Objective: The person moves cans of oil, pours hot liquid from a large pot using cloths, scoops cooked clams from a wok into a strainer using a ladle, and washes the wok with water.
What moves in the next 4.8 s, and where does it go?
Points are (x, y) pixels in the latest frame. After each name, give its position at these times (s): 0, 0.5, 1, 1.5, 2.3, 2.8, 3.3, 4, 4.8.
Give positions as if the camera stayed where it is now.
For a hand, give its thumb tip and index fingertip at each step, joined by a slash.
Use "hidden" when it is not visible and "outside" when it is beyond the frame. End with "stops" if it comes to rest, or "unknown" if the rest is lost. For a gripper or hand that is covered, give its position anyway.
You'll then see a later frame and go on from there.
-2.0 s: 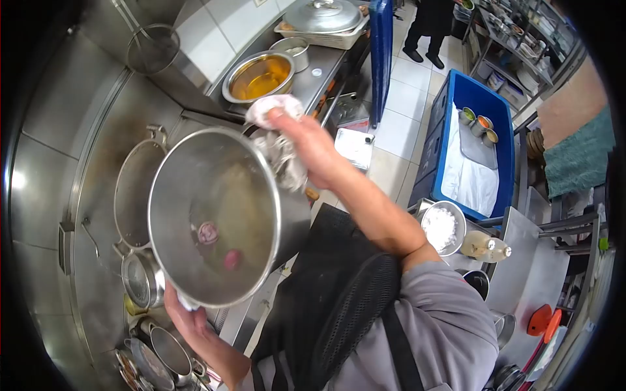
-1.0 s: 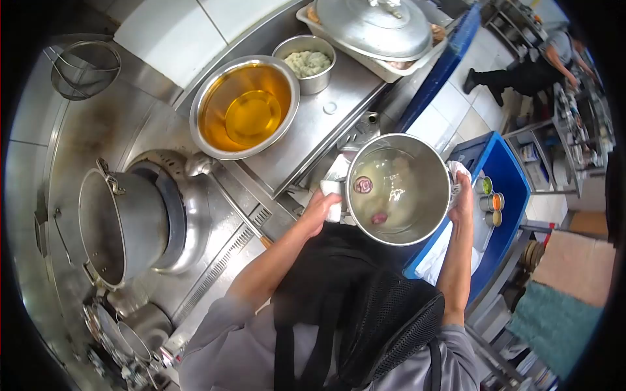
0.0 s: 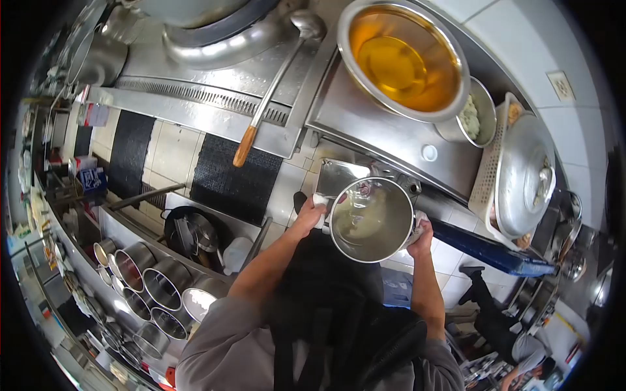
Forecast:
steel stockpot with broth and onions: (372, 220) (353, 213) (352, 209) (349, 199) (343, 194) (346, 193) (345, 192) (341, 188) (341, 188)
folded white cloth: (320, 209) (302, 208) (302, 204) (300, 198) (296, 186) (298, 181) (299, 174) (225, 203) (84, 103)
crumpled frayed rag: (418, 226) (399, 215) (398, 210) (393, 200) (385, 207) (387, 208) (382, 214) (398, 232) (212, 101)
left hand: (324, 208)/(325, 198) (307, 206)/(304, 198) (306, 204)/(306, 196) (304, 195)/(303, 186) (301, 184)/(295, 177) (303, 185)/(293, 173) (304, 180)/(294, 168) (225, 197)/(222, 194) (73, 111)/(86, 96)
right hand: (422, 220)/(413, 212) (403, 208)/(393, 202) (401, 202)/(391, 197) (397, 191)/(386, 188) (390, 195)/(380, 192) (388, 199)/(381, 197) (386, 203)/(381, 201) (398, 227)/(395, 221) (218, 80)/(225, 67)

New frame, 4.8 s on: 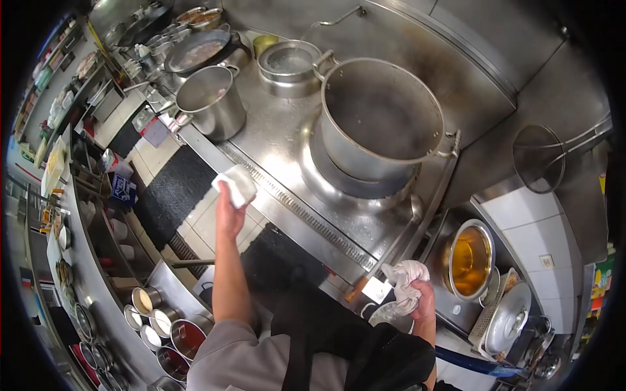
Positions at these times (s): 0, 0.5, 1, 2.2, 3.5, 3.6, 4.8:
large aluminum pot: (379, 119) (379, 119) (378, 129) (358, 116) (376, 372) (372, 382) (361, 382)
folded white cloth: (236, 185) (274, 112) (316, 59) (308, 64) (400, 304) (397, 319) (368, 333)
crumpled frayed rag: (402, 288) (431, 246) (453, 150) (457, 153) outside outside outside
left hand: (220, 183)/(236, 175) (269, 101)/(278, 101) (322, 57)/(319, 58) (326, 61)/(327, 62) (413, 307)/(410, 309) (412, 321)/(407, 323) (379, 332)/(373, 338)
right hand: (416, 284)/(411, 269) (450, 240)/(440, 228) (465, 146)/(462, 141) (460, 149)/(467, 152) outside outside outside

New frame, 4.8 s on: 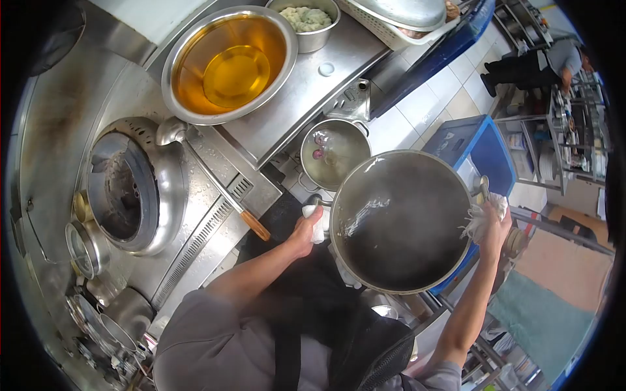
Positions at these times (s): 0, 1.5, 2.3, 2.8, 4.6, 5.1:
large aluminum pot: (401, 222) (407, 221) (409, 219) (408, 219) (360, 261) (159, 300)
folded white cloth: (317, 222) (324, 222) (327, 222) (326, 221) (210, 278) (110, 333)
crumpled frayed rag: (485, 216) (487, 206) (490, 201) (485, 200) (506, 289) (223, 334)
left hand: (320, 208)/(329, 212) (332, 209)/(341, 215) (333, 208)/(341, 217) (333, 207)/(341, 216) (210, 287)/(222, 268) (104, 338)/(111, 328)
right hand: (490, 203)/(491, 197) (489, 193)/(493, 190) (490, 189)/(497, 188) (488, 178)/(494, 186) (514, 295)/(543, 278) outside/(165, 320)

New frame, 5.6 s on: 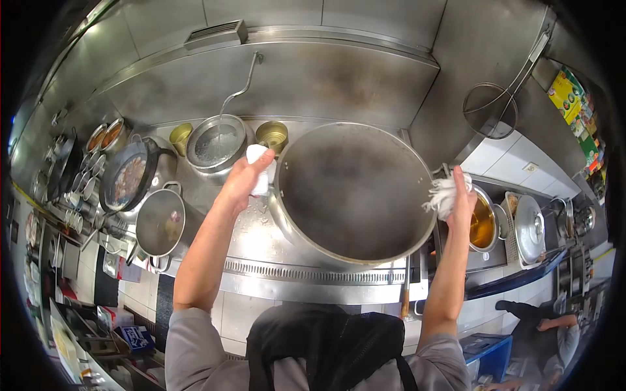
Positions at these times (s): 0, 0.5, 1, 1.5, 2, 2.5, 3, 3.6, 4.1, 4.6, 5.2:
large aluminum pot: (354, 193) (342, 161) (343, 157) (343, 157) (343, 157) (343, 157) (343, 157) (343, 157) (343, 157) (343, 157) hidden
second steel stockpot with broth and onions: (163, 225) (163, 225) (163, 225) (163, 225) (163, 225) (163, 225) (163, 225) (163, 225) (163, 225) (169, 216) (173, 216)
folded white cloth: (260, 167) (266, 140) (259, 146) (237, 253) (204, 281) (240, 91) (257, 88) (176, 111) (117, 264) (157, 262) (147, 249)
crumpled frayed rag: (446, 194) (422, 158) (428, 154) (405, 309) (306, 296) (280, 295) (279, 312) (262, 311) (251, 264) (206, 178) (197, 185)
metal swivel faucet spout: (242, 88) (242, 88) (242, 88) (242, 88) (242, 88) (252, 75) (261, 65) (230, 68) (232, 77) stops
left hand: (272, 152)/(273, 162) (276, 129)/(274, 135) (261, 129)/(264, 138) (224, 235)/(241, 235) (197, 270)/(209, 261) (240, 79)/(248, 82) (264, 79)/(264, 82) (176, 104)/(183, 103) (112, 263)/(120, 258) (149, 252)/(160, 254) (142, 242)/(151, 243)
right hand: (457, 170)/(453, 171) (425, 138)/(428, 141) (439, 141)/(438, 149) (419, 302)/(410, 294) (300, 288)/(298, 283) (271, 294)/(279, 290) (270, 303)/(282, 308) (255, 306)/(260, 306) (245, 253)/(246, 249) (197, 172)/(201, 165) (188, 175)/(190, 181)

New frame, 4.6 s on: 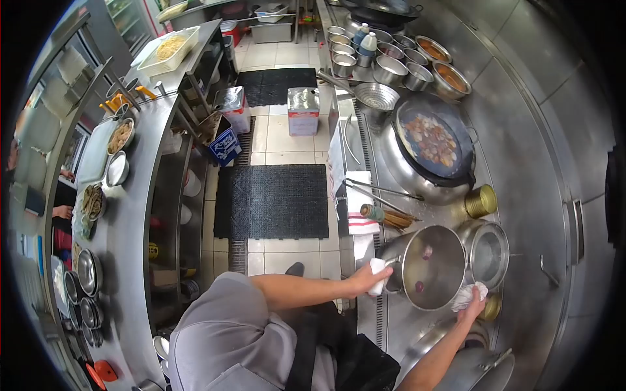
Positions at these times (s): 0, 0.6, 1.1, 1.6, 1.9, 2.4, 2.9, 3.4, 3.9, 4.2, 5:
second steel stockpot with broth and onions: (430, 267) (430, 267) (454, 251) (348, 123) (281, 89) (264, 76) (288, 72) (303, 72) (308, 74) stops
folded white cloth: (378, 276) (384, 244) (396, 214) (275, 97) (233, 75) (231, 67) (275, 58) (301, 59) (310, 60) stops
crumpled frayed rag: (468, 296) (461, 288) (493, 284) (437, 160) (336, 109) (293, 89) (300, 87) (308, 88) (307, 90) (302, 91) (301, 91)
left hand: (391, 267)/(386, 272) (394, 238)/(390, 242) (409, 203)/(408, 215) (279, 79)/(293, 95) (235, 63)/(243, 74) (238, 61)/(239, 68) (282, 53)/(281, 62) (305, 56)/(304, 63) (315, 57)/(313, 65) (314, 61)/(313, 67) (308, 64)/(310, 66)
right hand: (475, 287)/(479, 283) (472, 275)/(461, 270) (509, 275)/(497, 267) (447, 142)/(444, 151) (341, 89)/(333, 95) (302, 81)/(294, 81) (313, 84)/(307, 84) (320, 87)/(314, 89) (318, 91)/(315, 90) (316, 90)/(312, 92) (316, 88)/(312, 95)

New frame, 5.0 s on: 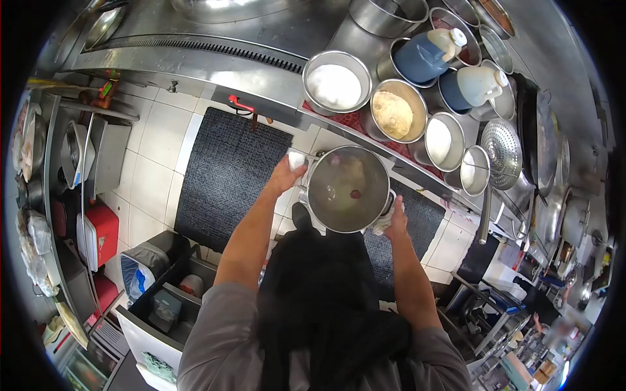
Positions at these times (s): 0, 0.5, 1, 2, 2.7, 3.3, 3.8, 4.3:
folded white cloth: (295, 162) (293, 164) (292, 164) (236, 220) (434, 292) (553, 260) (576, 250) (591, 224)
crumpled frayed rag: (384, 219) (381, 222) (381, 223) (420, 278) (489, 327) (517, 313) (533, 309) (561, 283)
left hand: (306, 168)/(295, 158) (303, 168)/(293, 160) (301, 169)/(289, 160) (244, 215)/(244, 210) (444, 290)/(437, 281) (562, 251)/(555, 254) (580, 247)/(577, 246) (594, 224)/(591, 220)
right hand: (402, 197)/(386, 197) (399, 198)/(383, 200) (398, 198)/(384, 202) (428, 259)/(422, 263) (496, 328)/(496, 321) (522, 313)/(522, 305) (536, 309)/(536, 303) (564, 283)/(563, 279)

